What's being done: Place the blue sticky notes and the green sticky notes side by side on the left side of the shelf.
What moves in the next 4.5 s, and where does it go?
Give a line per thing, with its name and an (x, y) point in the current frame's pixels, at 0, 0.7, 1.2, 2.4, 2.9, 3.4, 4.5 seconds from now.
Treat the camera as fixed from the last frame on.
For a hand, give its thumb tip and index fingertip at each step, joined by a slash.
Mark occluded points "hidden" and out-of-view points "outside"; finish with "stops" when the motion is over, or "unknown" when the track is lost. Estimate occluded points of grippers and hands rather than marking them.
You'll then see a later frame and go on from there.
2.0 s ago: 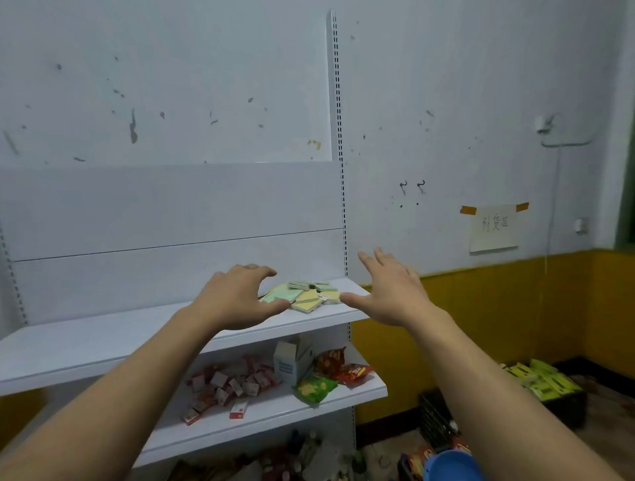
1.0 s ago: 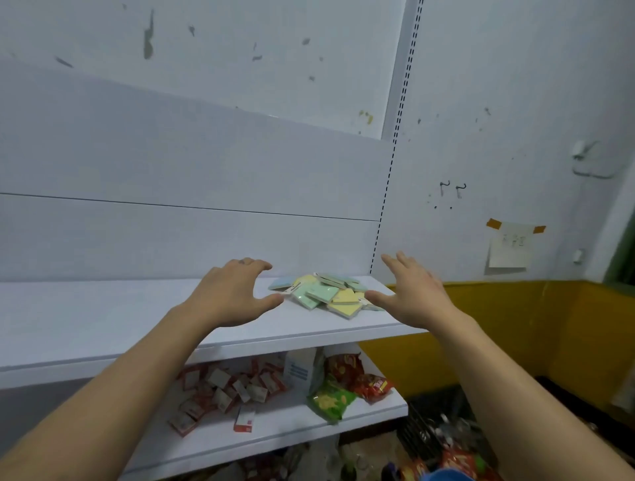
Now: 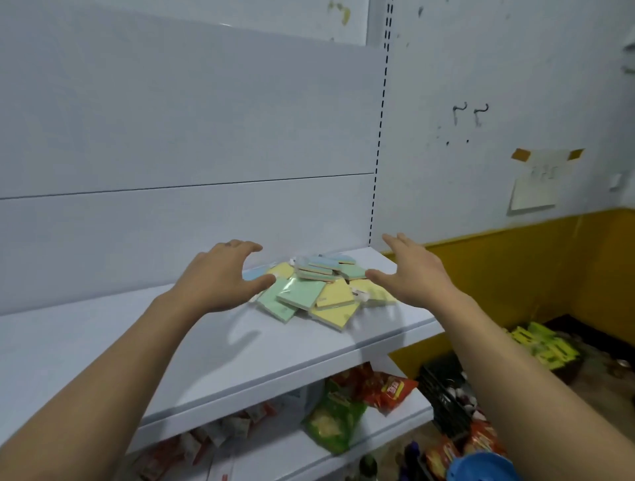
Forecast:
blue sticky note pack: hidden (312, 264) (312, 264) (312, 256) (297, 208) (156, 212) hidden
green sticky note pack: (352, 271) (352, 271) (352, 271) (370, 265) (352, 208) (228, 194) outside
left hand: (275, 273)/(263, 243) (300, 247)/(290, 231) (308, 257)/(300, 253) (307, 249)/(300, 258) (282, 211)/(277, 206) (136, 224)/(125, 216) unknown
right hand: (365, 267)/(384, 229) (369, 246)/(382, 221) (349, 259)/(362, 254) (367, 259)/(379, 261) (357, 211)/(362, 207) (234, 200)/(239, 191) outside

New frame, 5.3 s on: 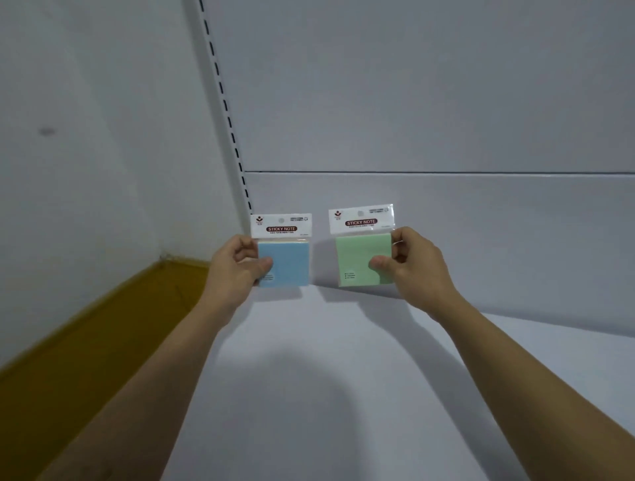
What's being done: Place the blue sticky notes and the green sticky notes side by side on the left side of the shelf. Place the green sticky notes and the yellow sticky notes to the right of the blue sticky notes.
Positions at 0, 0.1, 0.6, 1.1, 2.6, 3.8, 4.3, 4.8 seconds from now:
blue sticky note pack: (282, 252) (292, 251) (302, 266) (299, 264) stops
green sticky note pack: (363, 248) (369, 250) (348, 273) (355, 271) (348, 270) stops
left hand: (269, 262)/(261, 254) (280, 260)/(272, 251) (292, 271)/(285, 262) (290, 267)/(285, 256) (275, 266)/(262, 248) (544, 322)/(538, 246) unknown
right hand: (373, 260)/(381, 249) (379, 263)/(388, 253) (356, 283)/(363, 277) (364, 282)/(368, 272) (350, 286)/(378, 266) outside unknown

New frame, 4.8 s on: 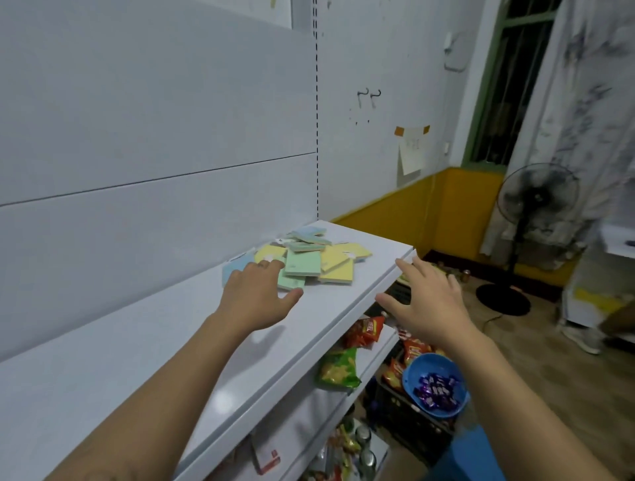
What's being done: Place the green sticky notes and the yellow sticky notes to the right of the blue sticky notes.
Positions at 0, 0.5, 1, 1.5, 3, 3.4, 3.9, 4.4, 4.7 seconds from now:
green sticky note pack: (303, 262) (303, 262) (303, 262) (307, 260) (277, 231) (235, 233) (75, 268) outside hidden
yellow sticky note pack: hidden (346, 248) (346, 248) (348, 247) (350, 211) (314, 209) (220, 210) outside outside
left hand: (301, 285)/(283, 260) (281, 256)/(266, 241) (310, 253)/(285, 242) (323, 260)/(287, 256) (273, 235)/(267, 231) (232, 241)/(224, 235) (64, 289)/(47, 280) unknown
right hand: (376, 290)/(397, 254) (338, 251)/(353, 222) (352, 246)/(360, 225) (345, 245)/(357, 241) (347, 214)/(350, 208) (312, 211)/(312, 203) (218, 213)/(224, 200) outside outside

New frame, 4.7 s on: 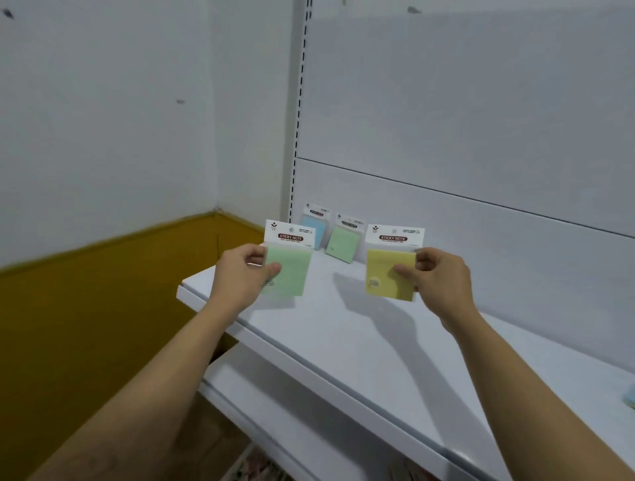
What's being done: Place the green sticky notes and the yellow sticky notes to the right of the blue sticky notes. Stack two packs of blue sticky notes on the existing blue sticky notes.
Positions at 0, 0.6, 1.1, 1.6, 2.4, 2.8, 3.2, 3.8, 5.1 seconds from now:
green sticky note pack: (287, 261) (329, 247) (336, 245) (344, 243) stops
yellow sticky note pack: (392, 264) (395, 257) (382, 258) (382, 260) (383, 258) (381, 256) (380, 254) stops
left hand: (279, 264)/(273, 255) (322, 251)/(320, 243) (329, 248)/(326, 242) (334, 240)/(328, 237) (332, 240)/(325, 238) (338, 255)/(338, 249) (345, 262)/(348, 251) (382, 265)/(390, 245) outside
right hand: (394, 268)/(406, 265) (398, 258)/(407, 256) (383, 260)/(390, 259) (380, 271)/(387, 259) (383, 267)/(387, 269) (383, 265)/(389, 269) (378, 263)/(393, 265) (413, 278)/(447, 258) outside

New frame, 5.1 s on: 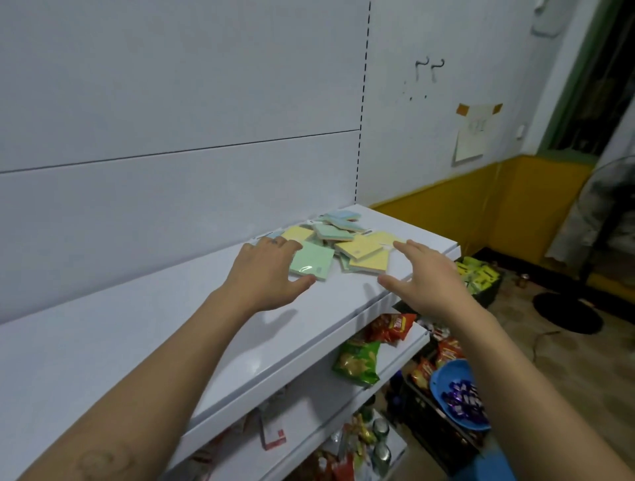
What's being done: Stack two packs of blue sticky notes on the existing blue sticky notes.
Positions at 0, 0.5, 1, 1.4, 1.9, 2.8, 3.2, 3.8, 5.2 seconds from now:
blue sticky note pack: (342, 224) (342, 224) (342, 224) (342, 224) (343, 225) (324, 205) (312, 180) (165, 156) hidden
blue sticky note pack: (343, 215) (343, 215) (343, 215) (343, 215) (343, 213) (356, 211) (359, 191) (257, 143) outside
left hand: (315, 271)/(301, 240) (301, 244)/(292, 221) (325, 220)/(315, 208) (348, 212)/(326, 211) (348, 218)/(328, 207) (316, 207)/(308, 205) (302, 196)/(295, 188) (150, 179)/(135, 174) unknown
right hand: (376, 272)/(393, 235) (362, 241)/(379, 210) (362, 223)/(371, 201) (364, 205)/(368, 195) (345, 212)/(352, 211) (361, 214)/(363, 209) (367, 196)/(369, 193) (266, 155)/(267, 147) outside

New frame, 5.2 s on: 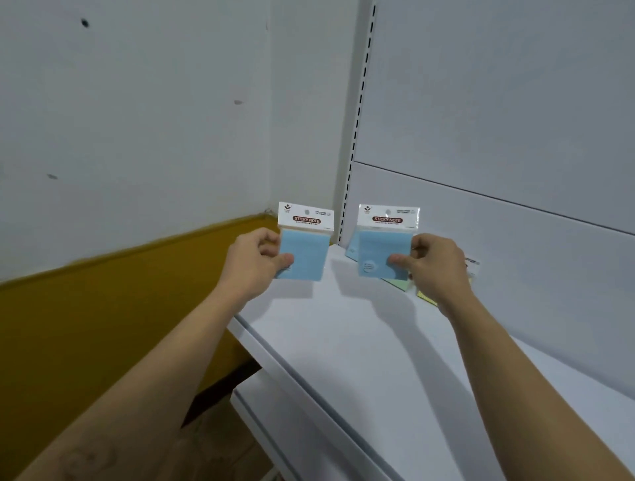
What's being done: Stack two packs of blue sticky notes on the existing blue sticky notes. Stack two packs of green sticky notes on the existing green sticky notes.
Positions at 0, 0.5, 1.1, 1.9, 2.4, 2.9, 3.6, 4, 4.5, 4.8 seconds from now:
blue sticky note pack: (304, 243) (323, 224) (342, 228) (346, 228) (346, 228) (324, 196) stops
blue sticky note pack: (385, 244) (388, 225) (398, 226) (387, 255) (378, 257) (360, 240) (353, 243) (355, 241) (350, 238) (346, 233)
left hand: (292, 258)/(283, 247) (315, 239)/(311, 229) (342, 246)/(340, 237) (354, 246)/(351, 240) (354, 244)/(348, 235) (355, 250)/(356, 241) (348, 248)/(345, 239) (350, 245)/(346, 238) (351, 245)/(344, 229) (370, 273)/(380, 255)
right hand: (389, 260)/(399, 256) (388, 237)/(397, 233) (400, 240)/(409, 239) (393, 272)/(397, 267) (385, 274)/(388, 268) (364, 254)/(369, 251) (347, 286)/(385, 286) (343, 287)/(382, 284) (342, 287)/(383, 285) (363, 291)/(409, 284)

